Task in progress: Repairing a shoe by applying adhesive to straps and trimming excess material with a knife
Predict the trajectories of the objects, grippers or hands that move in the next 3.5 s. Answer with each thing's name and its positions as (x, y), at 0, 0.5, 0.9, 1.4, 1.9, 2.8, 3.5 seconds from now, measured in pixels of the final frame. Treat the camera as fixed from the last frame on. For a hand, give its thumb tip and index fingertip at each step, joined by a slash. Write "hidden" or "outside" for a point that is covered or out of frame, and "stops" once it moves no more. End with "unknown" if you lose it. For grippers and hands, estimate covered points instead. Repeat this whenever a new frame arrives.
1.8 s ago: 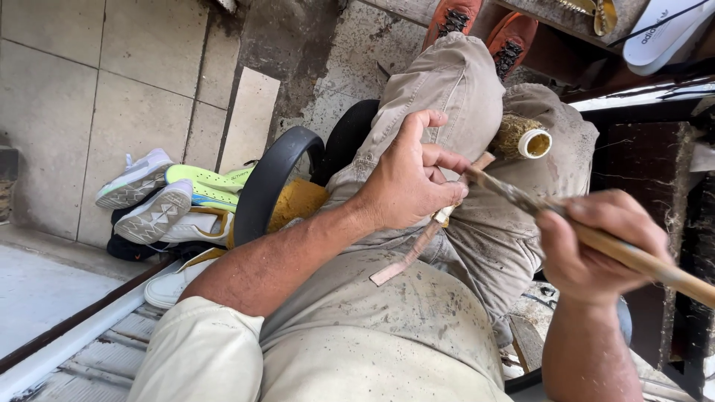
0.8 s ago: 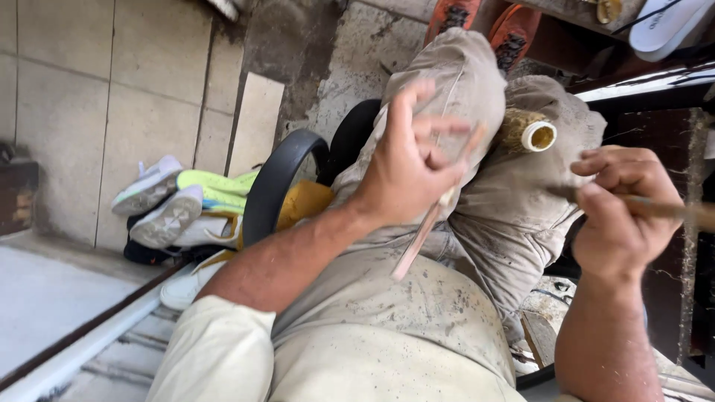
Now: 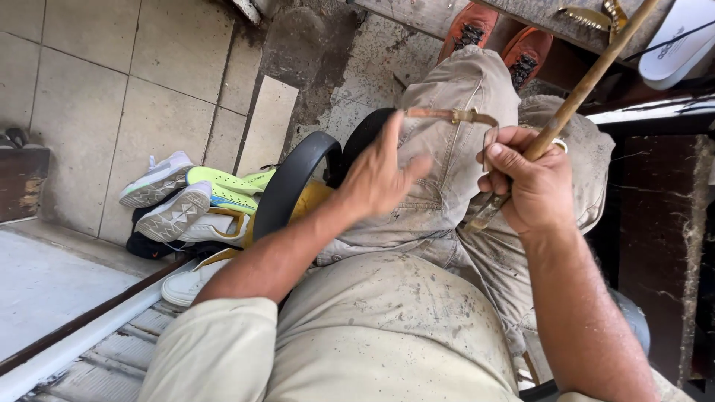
thin leather strap with gold buckle: (464, 116) (464, 120) (450, 126) (444, 115) (442, 110) (453, 113) (443, 113)
wooden-handled glue brush: (564, 114) (540, 117) (556, 126) (584, 243) (569, 256) (599, 193) (592, 231)
left hand: (430, 153)/(403, 109) (433, 176)/(442, 173) (468, 140)/(457, 151) (468, 138)/(466, 132) (466, 132)/(464, 125) (477, 138)/(472, 137) (466, 136)/(462, 131)
right hand: (488, 146)/(490, 142) (469, 161)/(468, 152) (490, 171)/(481, 171) (530, 232)/(555, 222) (514, 226)/(521, 232) (567, 186)/(587, 180) (538, 208)/(562, 213)

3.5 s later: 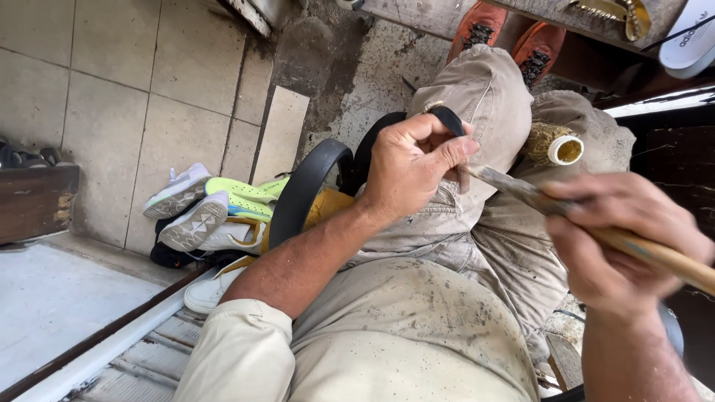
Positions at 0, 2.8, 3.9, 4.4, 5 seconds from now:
thin leather strap with gold buckle: (450, 119) outside stops
wooden-handled glue brush: (609, 234) hidden outside stops
small glue-crusted jar: (553, 145) (553, 145) (566, 160) (599, 199) (627, 281)
small round jar lid: hidden hidden outside outside (677, 294)
left hand: (474, 141)/(469, 137) outside (556, 182)/(595, 140) (591, 220)/(643, 178) (606, 308)/(676, 250)

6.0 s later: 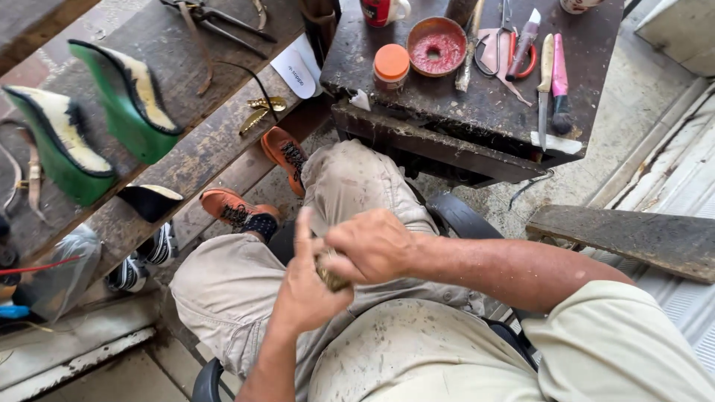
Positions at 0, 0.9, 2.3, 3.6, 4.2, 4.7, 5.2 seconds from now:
small glue-crusted jar: (330, 270) (363, 235) hidden hidden hidden hidden hidden
metal pincers: (214, 20) (214, 20) (214, 20) (241, 2) (330, 206) (398, 283) (407, 278)
left hand: (350, 296)/(313, 212) (367, 252)/(335, 191) (289, 215)/(271, 191) (281, 215)/(272, 204) (291, 239)/(277, 227) (268, 220)/(254, 205) (280, 218)/(268, 206)
right hand: (329, 273)/(325, 253) (361, 236)/(364, 218) (376, 39)/(371, 1) outside (353, 233)/(340, 230) (397, 285)/(387, 270) (231, 73)/(208, 62)

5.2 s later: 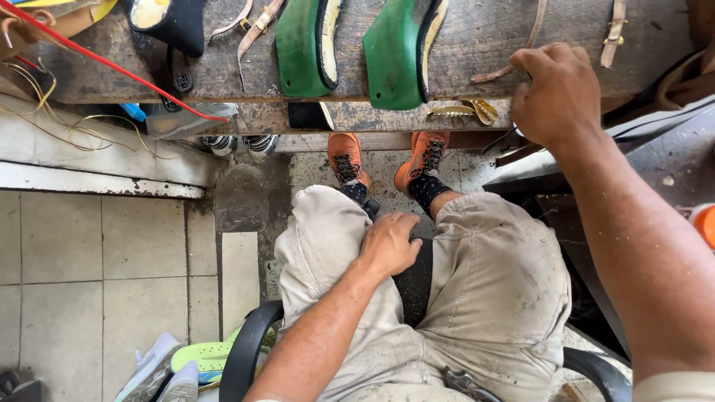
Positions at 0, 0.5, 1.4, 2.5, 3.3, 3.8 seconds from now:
thin leather strap with gold buckle: (515, 64) (485, 200) (358, 293) (370, 339) (443, 312) (439, 306)
left hand: (419, 243)/(416, 220) (424, 242)/(435, 231) (315, 270)/(318, 262) (347, 302)/(345, 287) (434, 333)/(440, 310) (426, 322)/(436, 312)
right hand: (525, 89)/(515, 59) (489, 209)/(495, 209) (417, 342)/(414, 342) (498, 344)/(483, 337) (448, 298)/(451, 282) (458, 302)/(457, 291)

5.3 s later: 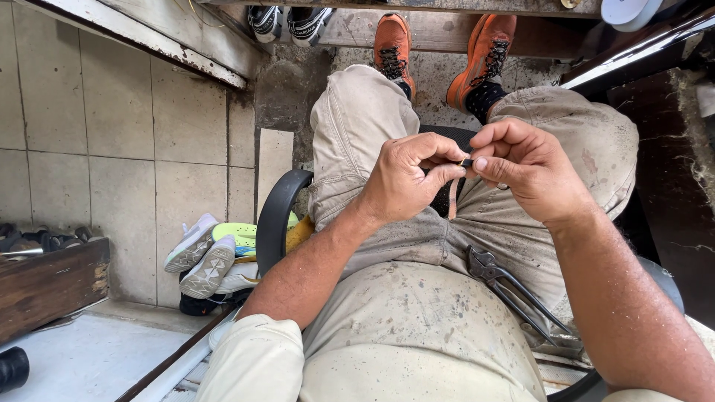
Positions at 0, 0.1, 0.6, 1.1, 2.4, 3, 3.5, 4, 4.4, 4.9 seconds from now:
thin leather strap with gold buckle: (465, 163) (464, 162) (465, 160) (467, 157) (481, 137) (486, 129) (487, 131) (462, 157) (455, 166) (496, 136)
left hand: (466, 168)/(462, 159) (466, 168)/(463, 155) (465, 164)/(465, 149) (469, 162)/(472, 147) (467, 147)/(475, 137) (477, 134)/(487, 124) (474, 137)/(484, 127) (450, 160)/(461, 150) (444, 167)/(456, 158) (486, 146)/(492, 132)
right hand: (476, 163)/(475, 145) (475, 163)/(475, 142) (473, 159)/(477, 134) (474, 157)/(476, 138) (525, 122)/(522, 117) (515, 122)/(519, 111) (509, 127)/(522, 117) (476, 166)/(486, 146) (482, 165)/(495, 161) (511, 131)/(515, 119)

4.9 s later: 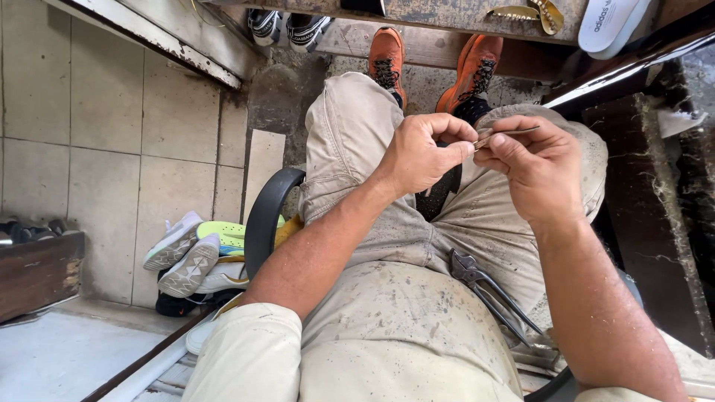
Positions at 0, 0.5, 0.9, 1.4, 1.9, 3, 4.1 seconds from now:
thin leather strap with gold buckle: (480, 142) (477, 141) (474, 142) (469, 143) (465, 154) (483, 148) (466, 138)
left hand: (471, 151)/(476, 139) (466, 147)/(474, 136) (465, 147)/(470, 136) (462, 148)/(460, 134) (460, 157)/(467, 138) (466, 147)/(463, 92) (415, 97)/(452, 106)
right hand: (493, 138)/(497, 128) (498, 136)/(503, 125) (487, 141)/(499, 129) (478, 147)/(497, 131) (473, 158)/(474, 159) (489, 165)/(502, 155) (518, 141)/(526, 127)

